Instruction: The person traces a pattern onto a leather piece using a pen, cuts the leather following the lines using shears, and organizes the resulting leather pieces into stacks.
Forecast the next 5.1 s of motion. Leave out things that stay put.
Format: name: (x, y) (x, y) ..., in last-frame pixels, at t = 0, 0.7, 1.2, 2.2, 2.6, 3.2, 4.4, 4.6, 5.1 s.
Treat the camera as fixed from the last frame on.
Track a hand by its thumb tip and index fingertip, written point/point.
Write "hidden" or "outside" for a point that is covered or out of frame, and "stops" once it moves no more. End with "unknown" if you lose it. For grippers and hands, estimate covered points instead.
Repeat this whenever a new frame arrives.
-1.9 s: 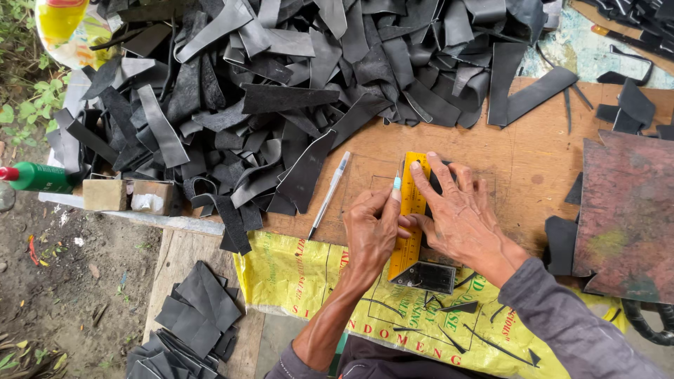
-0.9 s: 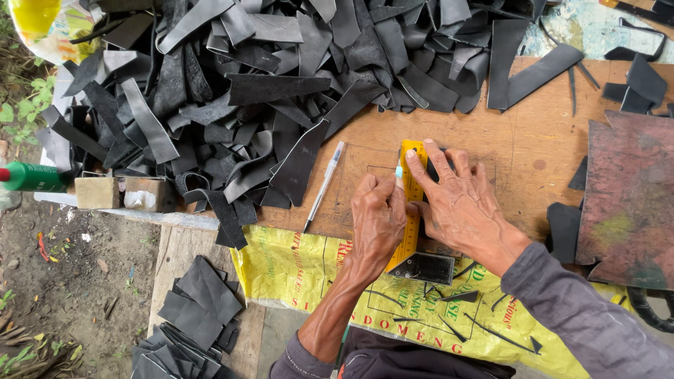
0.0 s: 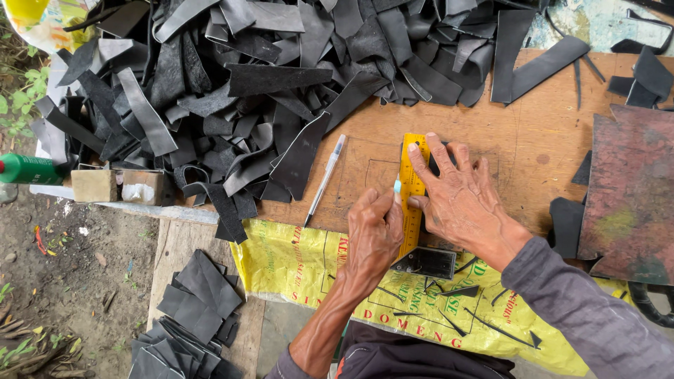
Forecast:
light blue utility knife: (397, 192) (399, 170) (400, 174) (401, 186) (400, 192) (400, 168) (387, 191) (381, 192) (362, 195)
left hand: (397, 198)/(398, 204) (398, 175)/(398, 181) (400, 185)/(400, 189) (399, 197)/(398, 202) (397, 199)/(399, 203) (398, 177)/(396, 185) (388, 196)/(387, 202) (381, 198)/(382, 193) (365, 202)/(365, 192)
right hand: (418, 204)/(417, 150) (419, 205)/(417, 153) (421, 205)/(418, 151) (420, 205)/(418, 151) (419, 205)/(419, 151) (421, 205)/(417, 150) (419, 199)/(420, 148) (423, 233)/(430, 196) (441, 288)/(445, 248)

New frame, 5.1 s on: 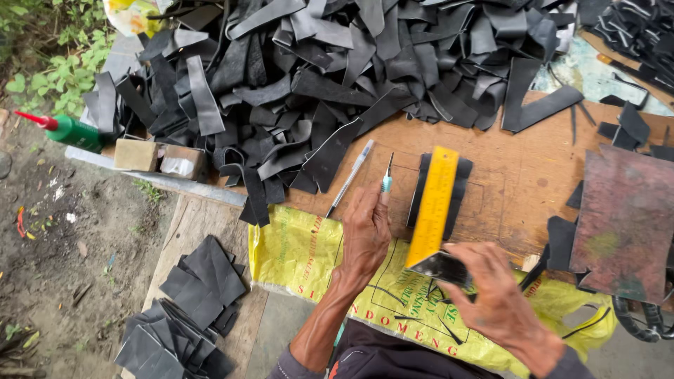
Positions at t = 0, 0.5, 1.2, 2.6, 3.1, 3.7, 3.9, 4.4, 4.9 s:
yellow try square: (433, 208) (491, 156) hidden hidden hidden hidden hidden hidden hidden
light blue utility knife: (385, 187) (324, 210) (145, 212) (162, 191) (164, 191) stops
left hand: (387, 193)/(388, 186) (322, 214)/(328, 209) (146, 216)/(144, 209) (159, 187)/(175, 207) (159, 187)/(174, 207) (169, 190)/(167, 192) (167, 191)/(171, 195) (163, 189)/(163, 191) (166, 186)/(168, 194)
right hand: (443, 284)/(453, 243) (493, 226)/(499, 199) (193, 195)/(180, 159) (200, 193)/(188, 158) stops

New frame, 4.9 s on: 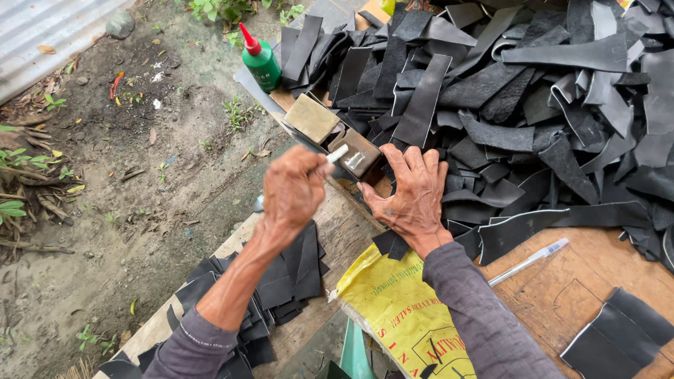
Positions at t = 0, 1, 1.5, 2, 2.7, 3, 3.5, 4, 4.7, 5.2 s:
light blue utility knife: (327, 160) (341, 170) (344, 171) (341, 171) (342, 172) (334, 162) (336, 168) (327, 205) stops
left hand: (330, 161)/(323, 167) (340, 170)/(335, 178) (344, 178)/(337, 176) (340, 174)/(333, 178) (343, 177)/(335, 180) (331, 163)/(328, 169) (337, 170)/(332, 167) (336, 173)/(342, 193) stops

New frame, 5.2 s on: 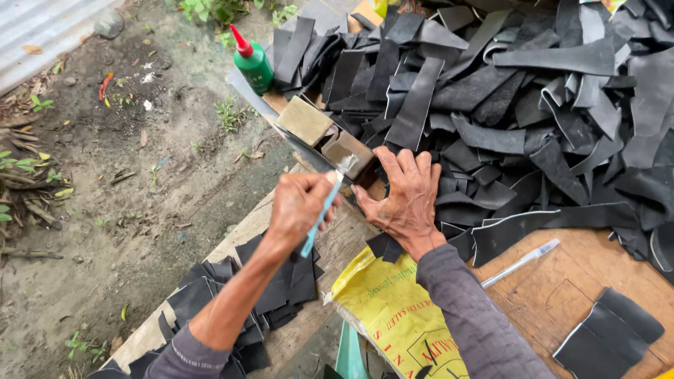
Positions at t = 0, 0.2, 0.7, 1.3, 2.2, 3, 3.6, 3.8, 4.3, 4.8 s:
light blue utility knife: (323, 212) (319, 208) (325, 214) (318, 164) (329, 181) (337, 217) (340, 215) (327, 218) (349, 218) (591, 262)
left hand: (330, 177)/(337, 193) (326, 175)/(330, 199) (335, 180)/(340, 199) (314, 169)/(310, 164) (325, 177)/(333, 187) (334, 221)/(336, 225) (336, 217)/(336, 230) (328, 225)/(327, 222) (356, 233)/(355, 219) (612, 283)/(609, 268)
right hand: (356, 190)/(375, 151) (357, 191)/(375, 152) (357, 191)/(376, 153) (357, 193)/(376, 154) (356, 192)/(375, 154) (373, 183)/(370, 151) (374, 179)/(366, 149) (375, 181)/(366, 150) (506, 271)/(500, 248) outside

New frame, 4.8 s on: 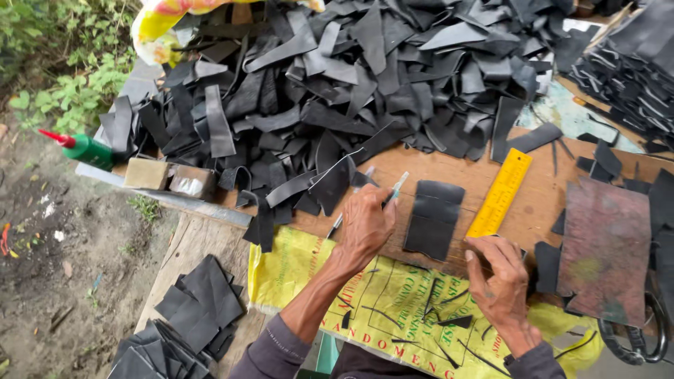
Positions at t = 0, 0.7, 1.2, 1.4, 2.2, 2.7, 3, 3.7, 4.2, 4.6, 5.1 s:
light blue utility knife: (394, 193) (422, 175) (396, 204) stops
rectangular black leather piece: (433, 219) (433, 219) (454, 227) (445, 216) (446, 246) (449, 235) (442, 218) (451, 225) (455, 227) (460, 233) (472, 229)
reddish stained rectangular sheet: (606, 249) (609, 245) (625, 243) (619, 211) (510, 160) stops
black-handled shears: (634, 332) (634, 332) (634, 332) (634, 332) (645, 283) (626, 329) (499, 351) (487, 329) (490, 332) (493, 337) (507, 334)
left hand: (395, 201)/(391, 192) (438, 219)/(436, 179) (453, 214)/(457, 199) (456, 217)/(444, 198) (450, 262)/(445, 251) (464, 261)/(452, 234) (471, 255)/(455, 223) (475, 264)/(463, 231) (480, 266)/(468, 233) (487, 272)/(474, 240) (499, 268)/(488, 237)
right hand: (471, 253)/(471, 239) (595, 297)/(655, 271) (655, 277)/(654, 266) (669, 251)/(661, 230) (665, 342)/outside outside/(584, 364) outside (464, 349)/(469, 358) (471, 354)/(471, 360) (478, 360)/(480, 369) (488, 353)/(488, 363)

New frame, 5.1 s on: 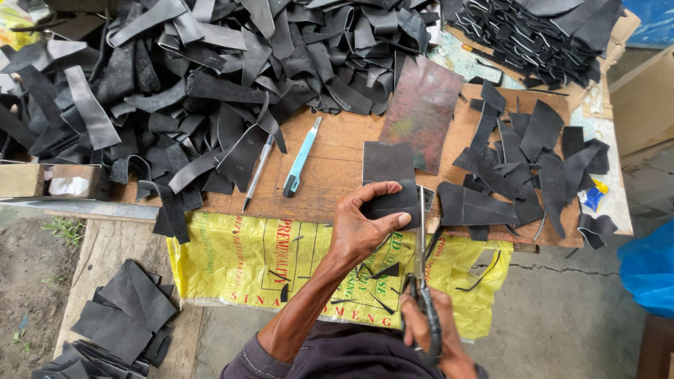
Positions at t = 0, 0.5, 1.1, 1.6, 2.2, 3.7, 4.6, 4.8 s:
yellow try square: (427, 197) (427, 197) (427, 197) (396, 146) (455, 112) (461, 121) (470, 112) (468, 121)
light blue utility knife: (302, 158) (302, 158) (318, 112) (301, 79) outside stops
rectangular black leather piece: (391, 183) (313, 164) (330, 157) stops
black-handled shears: (420, 278) (577, 200) (557, 188) (541, 164) stops
triangular black leather scrap: (260, 15) (260, 15) (260, 15) (260, 15) (260, 15) (260, 15) (324, 5) (372, 166)
left hand: (408, 218)/(398, 189) (318, 166)/(324, 138) (316, 126)/(309, 121) (298, 110)/(289, 109) (324, 150)/(310, 117) (296, 56)/(291, 49) (290, 1)/outside (349, 167)/(348, 163)
right hand: (404, 297)/(406, 306) (551, 218)/(594, 218) (540, 201)/(563, 191) (407, 181)/(421, 162) (366, 95)/(373, 74) (416, 152)/(426, 142) (418, 144)/(427, 136) (415, 151)/(424, 144)

